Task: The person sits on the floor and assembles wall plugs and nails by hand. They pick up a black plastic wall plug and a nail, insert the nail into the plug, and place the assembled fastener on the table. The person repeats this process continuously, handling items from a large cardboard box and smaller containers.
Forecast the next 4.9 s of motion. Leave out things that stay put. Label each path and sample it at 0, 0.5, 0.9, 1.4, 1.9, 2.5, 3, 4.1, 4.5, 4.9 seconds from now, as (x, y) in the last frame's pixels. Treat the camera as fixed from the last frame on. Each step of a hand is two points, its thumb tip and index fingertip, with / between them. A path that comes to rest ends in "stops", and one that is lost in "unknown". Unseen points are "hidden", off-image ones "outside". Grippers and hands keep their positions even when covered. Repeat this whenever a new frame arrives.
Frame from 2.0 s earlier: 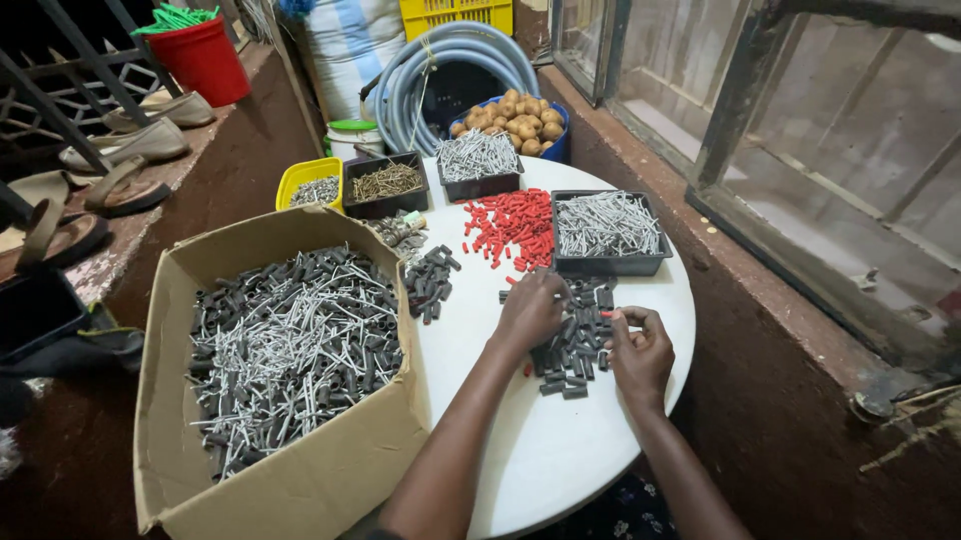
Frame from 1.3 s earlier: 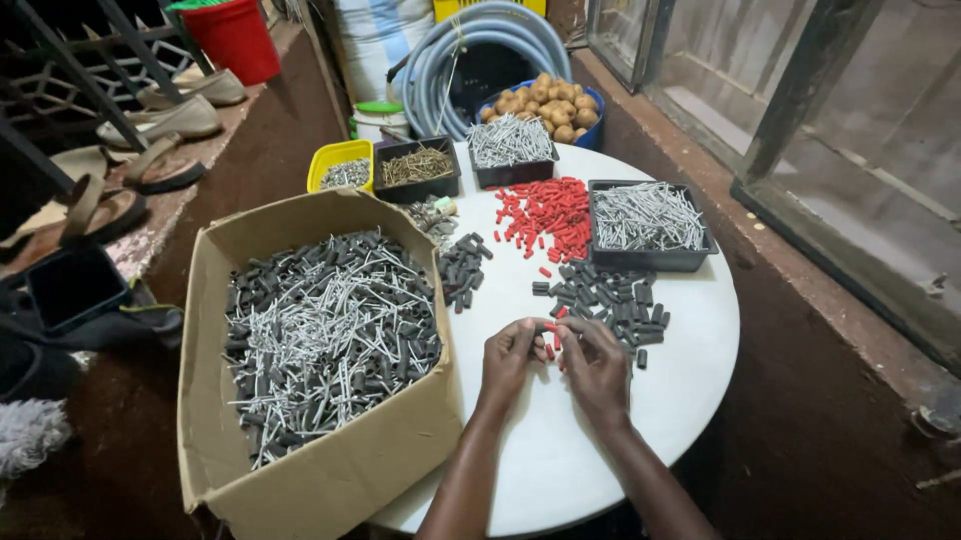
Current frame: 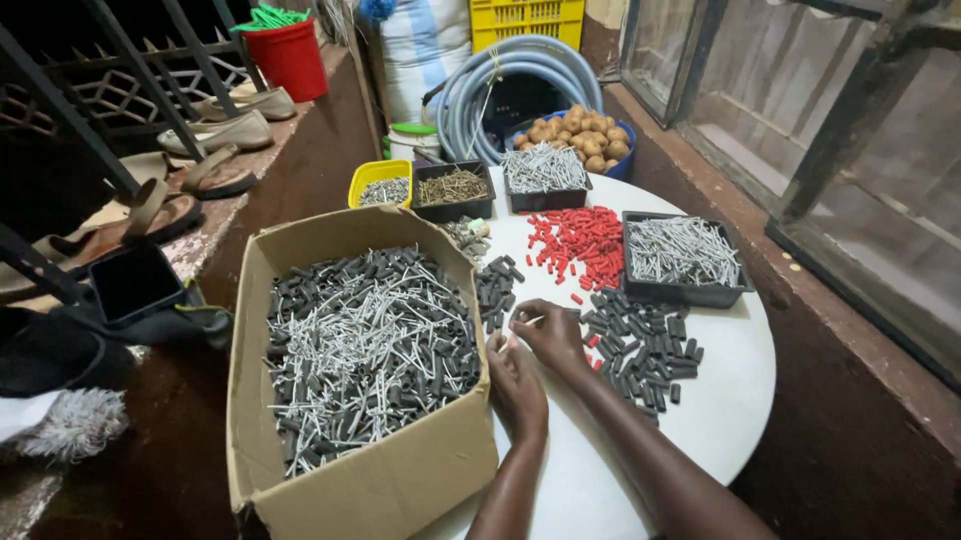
black plastic wall plug: (520, 318) (494, 308) hidden hidden hidden hidden hidden hidden hidden hidden
small red plastic insert: hidden hidden hidden (588, 349) (693, 334) (732, 340) (728, 339) (732, 340) (621, 353) (614, 354)
left hand: (512, 347)/(501, 335) (519, 344)/(503, 332) (525, 337)/(511, 329) (560, 357)/(561, 347) (559, 359)/(561, 349) (689, 347)/(688, 335) (696, 345)/(681, 336) (593, 316)/(586, 310) (588, 343)/(588, 346) (588, 342)/(589, 351)
right hand: (511, 326)/(516, 310) (491, 318)/(502, 297) (587, 319)/(584, 305) (587, 355)/(589, 349) (695, 337)/(699, 328) (742, 339)/(740, 342) (739, 338)/(734, 340) (739, 340)/(739, 338) (630, 358)/(628, 346) (624, 357)/(620, 346)

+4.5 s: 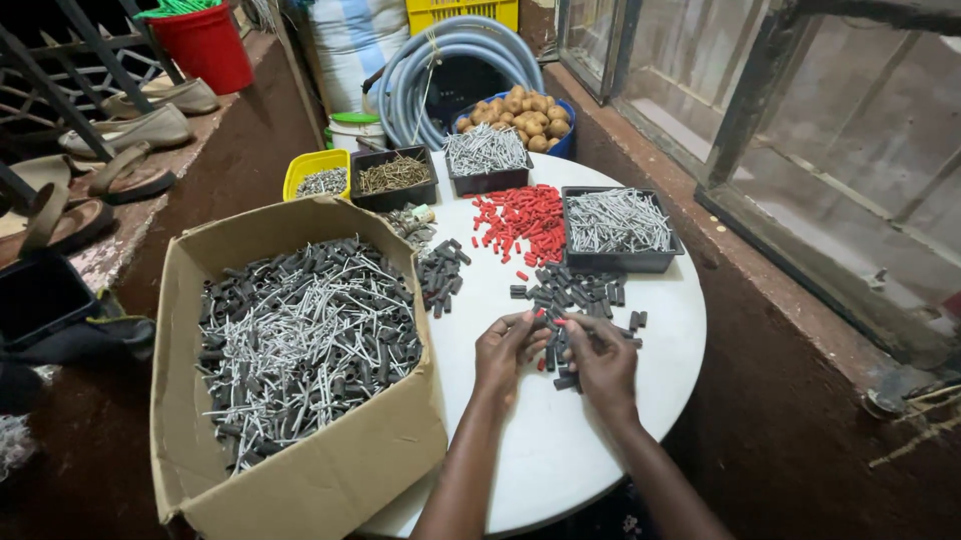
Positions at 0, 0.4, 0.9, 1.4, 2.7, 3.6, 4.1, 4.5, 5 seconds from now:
small red plastic insert: (560, 321) (552, 322) (558, 320) (565, 319) hidden (657, 311) (631, 308) (642, 308) (647, 319)
black plastic wall plug: hidden hidden hidden hidden hidden hidden (549, 321) (511, 324) (530, 330)
left hand: (531, 315)/(532, 318) (529, 314)/(532, 323) (535, 316)/(537, 327) (530, 319)/(535, 323) (537, 332)/(532, 310) (628, 318)/(627, 315) (555, 323)/(553, 308) (510, 326)/(507, 320) (526, 341)/(524, 336)
right hand: (569, 325)/(567, 314) (561, 323)/(557, 314) (557, 329)/(554, 320) (576, 321)/(578, 316) (605, 308)/(613, 296) (661, 307)/(668, 310) (628, 310)/(639, 304) (650, 306)/(652, 300) (657, 311)/(658, 311)

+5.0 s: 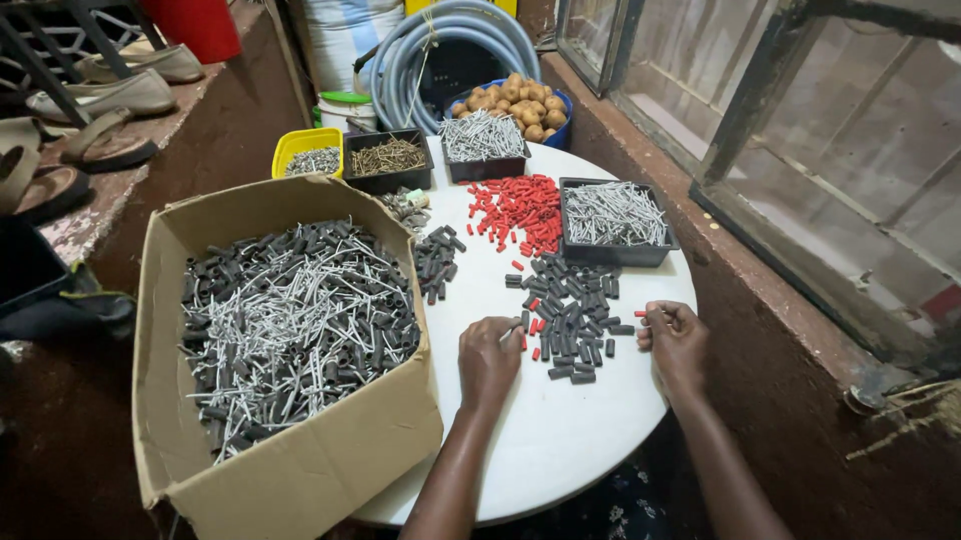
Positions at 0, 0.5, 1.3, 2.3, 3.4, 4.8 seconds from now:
small red plastic insert: (640, 314) (636, 315) (543, 311) (523, 330) hidden hidden
black plastic wall plug: hidden hidden (521, 323) (515, 322) (522, 327) (541, 335)
left hand: (520, 332)/(518, 327) (600, 324)/(592, 315) (523, 330)/(517, 323) (505, 310)/(509, 316) (515, 319)/(516, 323) (540, 325)/(530, 312)
right hand: (650, 306)/(651, 306) (645, 307)/(645, 311) (553, 307)/(551, 305) (527, 334)/(529, 332) (531, 322)/(539, 328) (533, 352)/(530, 325)

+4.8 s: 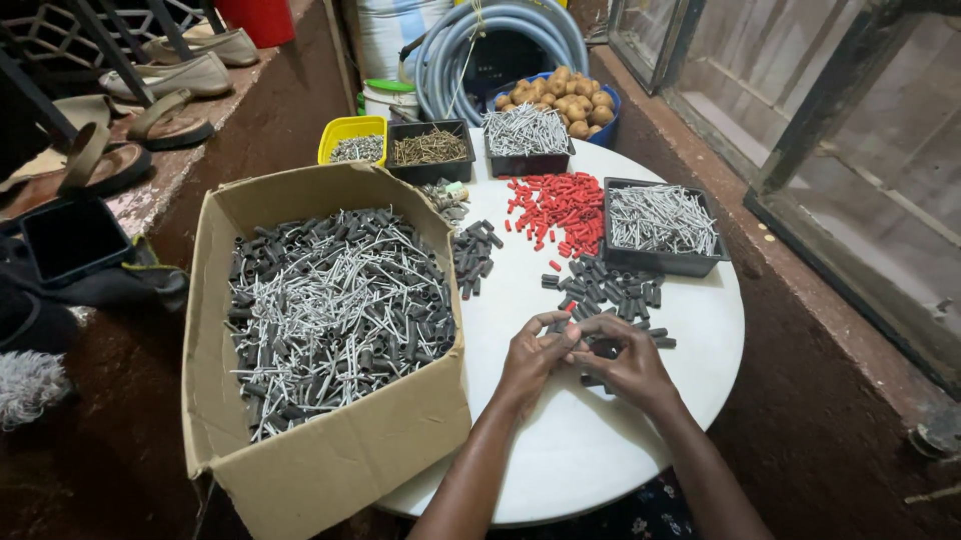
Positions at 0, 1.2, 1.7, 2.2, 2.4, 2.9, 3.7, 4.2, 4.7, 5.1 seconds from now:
black plastic wall plug: (578, 339) (467, 237) hidden hidden hidden hidden hidden hidden hidden hidden
small red plastic insert: hidden hidden (549, 307) (549, 307) (559, 325) (579, 321) (582, 330) hidden hidden hidden
black plastic wall plug: hidden hidden (547, 326) (547, 326) (547, 326) (541, 329) (562, 328) (564, 331) (546, 321) (511, 299)
left hand: (578, 329)/(568, 314) (510, 314)/(494, 301) (518, 313)/(500, 297) (526, 322)/(510, 300) (536, 329)/(527, 306) (548, 337)/(541, 325) (558, 326)/(568, 328) (556, 321)/(572, 327) (540, 313)/(562, 311) (501, 313)/(489, 308)
right hand: (568, 355)/(568, 328) (459, 250)/(469, 239) (578, 232)/(574, 228) (566, 348)/(574, 338) (560, 341)/(571, 328) (589, 313)/(592, 308) (580, 327)/(578, 316) (569, 340)/(571, 329) (535, 347)/(549, 314) (503, 316)/(513, 293)

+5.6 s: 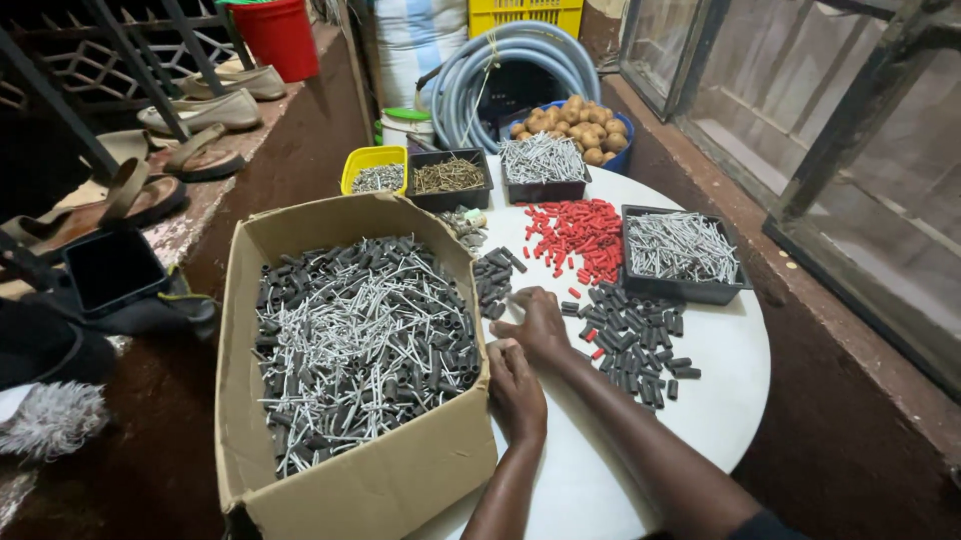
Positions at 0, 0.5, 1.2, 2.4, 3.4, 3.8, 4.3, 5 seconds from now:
small red plastic insert: hidden (597, 354) (616, 315) (695, 339) (701, 338) (705, 339) (605, 350) hidden
black plastic wall plug: hidden hidden hidden hidden hidden (595, 330) (588, 350) (596, 358)
left hand: (511, 348)/(516, 347) (548, 351)/(547, 345) (568, 365)/(574, 343) (591, 362)/(590, 350) (663, 355)/(661, 355) (601, 329)/(604, 318) (580, 355)/(584, 347) (584, 354)/(590, 354)
right hand: (492, 328)/(509, 297) (606, 356)/(599, 347) (611, 326)/(614, 308) (702, 347)/(694, 333) (709, 344)/(710, 337) (711, 344)/(712, 338) (610, 355)/(607, 342) (603, 366)/(605, 350)

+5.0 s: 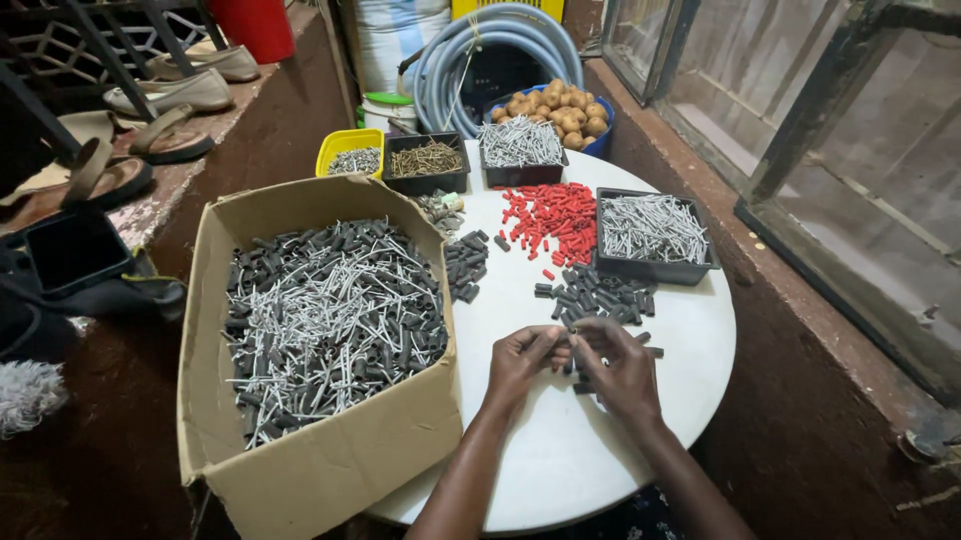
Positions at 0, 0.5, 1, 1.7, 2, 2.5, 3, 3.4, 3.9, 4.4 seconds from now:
black plastic wall plug: (566, 333) (547, 323) hidden hidden hidden hidden hidden hidden hidden hidden
black plastic wall plug: hidden hidden hidden (550, 340) (550, 340) (545, 329) (553, 335) (549, 336) (567, 337) (572, 334)
left hand: (556, 330)/(562, 330) (542, 315)/(554, 322) (555, 324)/(556, 309) (526, 320)/(523, 310) (546, 334)/(556, 316) (550, 333)/(558, 312) (562, 338)/(566, 319) (563, 334)/(562, 312) (573, 337)/(575, 324) (566, 331)/(571, 330)
right hand: (572, 340)/(574, 324) (541, 339)/(555, 316) (574, 326)/(561, 317) (676, 328)/(670, 314) (663, 327)/(663, 320) (644, 326)/(641, 313) (628, 330)/(627, 317) (635, 309)/(637, 303) (588, 328)/(583, 322) (582, 322)/(584, 305)

